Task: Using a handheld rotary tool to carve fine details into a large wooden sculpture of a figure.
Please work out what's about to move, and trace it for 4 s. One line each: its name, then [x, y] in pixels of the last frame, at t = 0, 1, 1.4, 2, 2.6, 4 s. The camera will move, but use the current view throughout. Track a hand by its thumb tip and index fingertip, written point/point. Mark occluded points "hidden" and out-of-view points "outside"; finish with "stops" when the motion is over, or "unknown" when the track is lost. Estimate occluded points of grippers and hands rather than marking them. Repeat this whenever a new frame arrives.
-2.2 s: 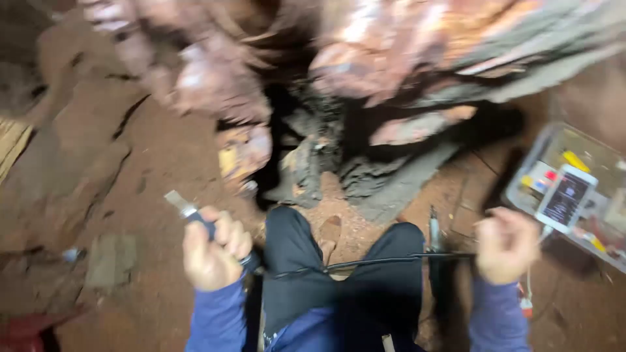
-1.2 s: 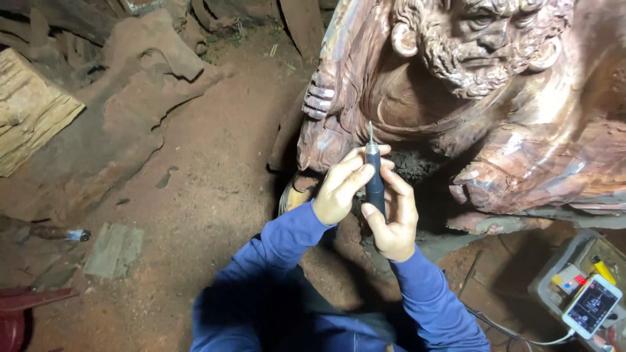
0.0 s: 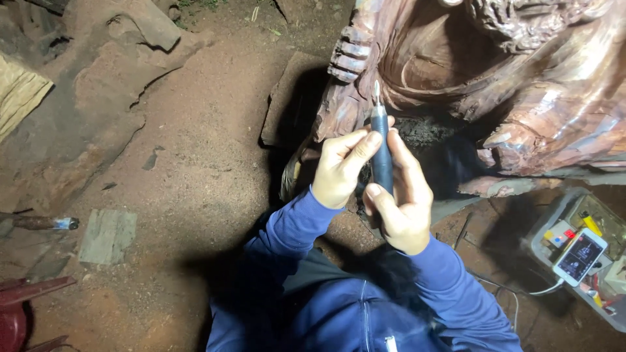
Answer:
black handheld rotary carving tool: [380, 147] [373, 144] [369, 144] [371, 146] [367, 146] [375, 142]
left hand: [384, 131]/[394, 145] [378, 125]/[383, 141] [379, 125]/[385, 144] [378, 130]/[389, 145] [364, 134]/[382, 126] [376, 126]/[393, 130]
right hand: [368, 186]/[387, 137] [360, 174]/[386, 128] [359, 174]/[380, 130] [358, 179]/[381, 136] [358, 177]/[379, 134] [368, 164]/[386, 127]

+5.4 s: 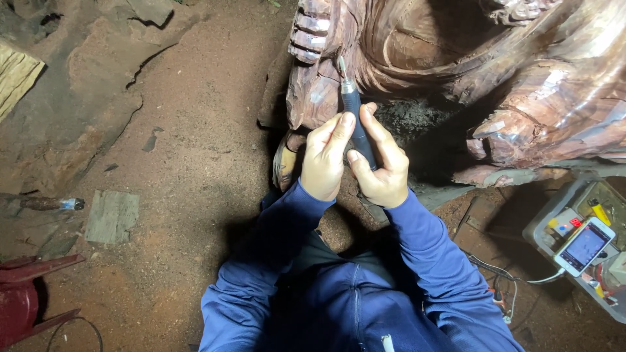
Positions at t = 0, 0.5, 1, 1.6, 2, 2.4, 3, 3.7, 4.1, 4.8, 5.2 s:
black handheld rotary carving tool: [357, 127] [372, 129] [374, 114] [373, 114] [373, 115] [373, 115] [369, 120] [376, 120] [376, 112] stops
left hand: [354, 111]/[374, 112] [370, 116]/[388, 119] [370, 103]/[381, 96] [369, 107]/[380, 101] [368, 108]/[379, 100] [366, 110]/[376, 102] [366, 107]/[380, 102] [372, 112]/[382, 106] [372, 107]/[379, 94] [370, 108]/[379, 97] [367, 111]/[375, 102]
right hand: [352, 150]/[368, 111] [363, 152]/[387, 113] [374, 136]/[383, 99] [376, 136]/[383, 99] [375, 136]/[383, 99] [375, 137]/[382, 100] [370, 141]/[376, 103] [376, 141]/[385, 105] [375, 134]/[382, 96] [375, 134]/[382, 98] [373, 135]/[379, 101]

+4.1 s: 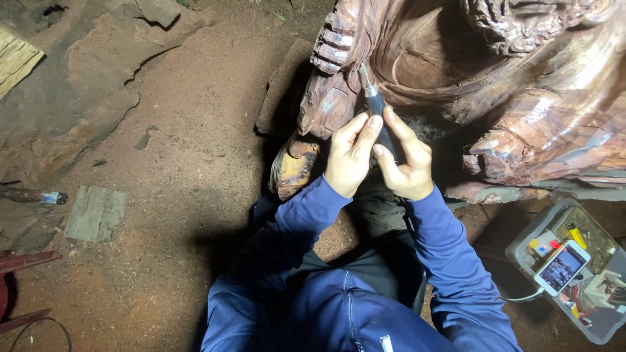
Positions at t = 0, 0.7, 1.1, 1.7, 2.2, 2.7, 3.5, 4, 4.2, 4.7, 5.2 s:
black handheld rotary carving tool: [381, 124] [380, 126] [378, 127] [373, 129] [374, 121] [371, 141] [368, 121] [367, 126] [369, 123] [367, 116] [365, 125]
left hand: [378, 120]/[385, 109] [376, 121]/[384, 111] [372, 123]/[380, 115] [368, 124]/[379, 133] [366, 120]/[377, 130] [369, 135]/[375, 146] [366, 120]/[377, 120] [368, 125]/[377, 117] [377, 130]/[381, 112] [371, 120]/[377, 100] [371, 130]/[378, 112]
right hand: [379, 145]/[389, 110] [379, 145]/[388, 111] [377, 146]/[385, 114] [366, 154]/[390, 117] [366, 148]/[390, 111] [366, 168]/[384, 128] [352, 146]/[387, 112] [353, 149]/[386, 117] [352, 148]/[387, 117] [351, 142]/[385, 110] [350, 148]/[380, 118]

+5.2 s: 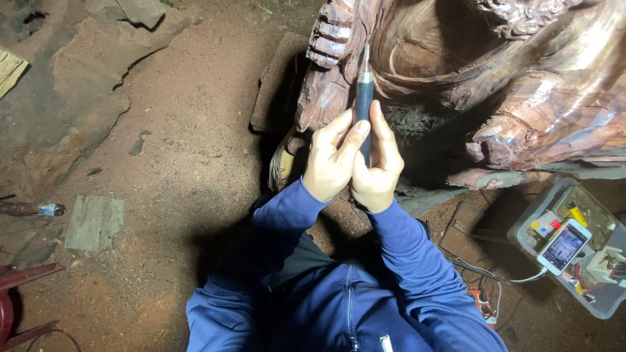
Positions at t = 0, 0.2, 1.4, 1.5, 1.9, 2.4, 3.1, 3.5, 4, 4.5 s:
black handheld rotary carving tool: [363, 116] [366, 133] [361, 114] [362, 114] [365, 126] [362, 112] [360, 116] stops
left hand: [370, 121]/[375, 102] [372, 133]/[375, 115] [362, 123]/[373, 116] [361, 122]/[371, 116] [366, 129]/[375, 125] [362, 119]/[372, 108] [363, 125]/[371, 114] [360, 126]/[369, 118] stops
right hand: [349, 140]/[378, 108] [350, 165]/[384, 123] [345, 139]/[381, 106] [345, 140]/[381, 107] [350, 153]/[382, 116] [347, 138]/[380, 102] [348, 141]/[377, 104] [349, 144]/[378, 105] stops

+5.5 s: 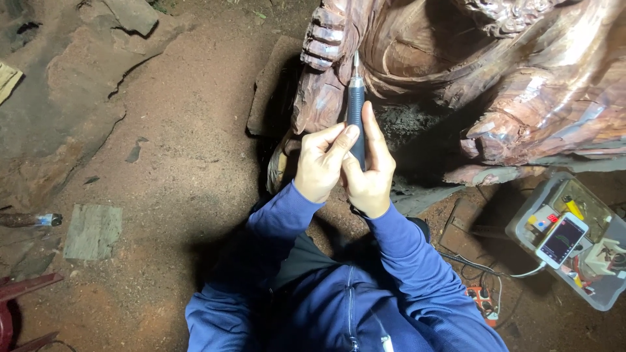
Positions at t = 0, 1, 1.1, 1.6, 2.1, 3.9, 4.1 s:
black handheld rotary carving tool: [355, 120] [356, 120] [357, 115] [356, 119] [355, 120] [324, 226] [344, 238]
left hand: [354, 130]/[362, 126] [357, 123]/[369, 125] [355, 124]/[366, 124] [354, 129]/[362, 126] [355, 130]/[363, 137] [322, 218]/[334, 219] [340, 226]/[353, 229]
right hand: [348, 150]/[371, 106] [349, 149]/[376, 105] [350, 146]/[377, 102] [346, 149]/[375, 106] [346, 150]/[371, 108] [388, 326]/[384, 326] [420, 340]/[414, 328]

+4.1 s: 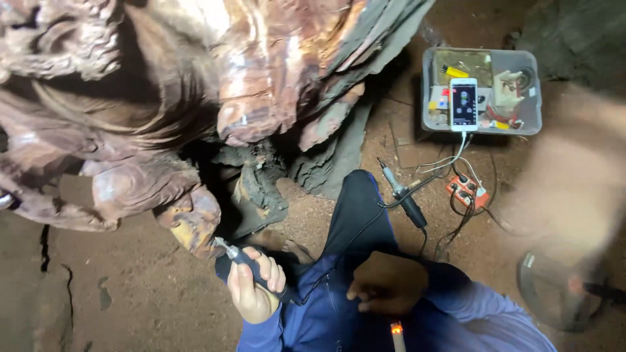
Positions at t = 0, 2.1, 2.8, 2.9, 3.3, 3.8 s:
black handheld rotary carving tool: [254, 271] [271, 245] [276, 252] [274, 254] [270, 252] [252, 262]
left hand: [242, 265]/[258, 257] [266, 250]/[275, 235] [267, 238]/[282, 236] [266, 239]/[280, 237] [264, 241]/[277, 237] [242, 251]/[257, 246]
right hand: [359, 310]/[352, 301] [495, 115]/[493, 116] [392, 223]/[392, 224] [384, 221]/[390, 222] unknown

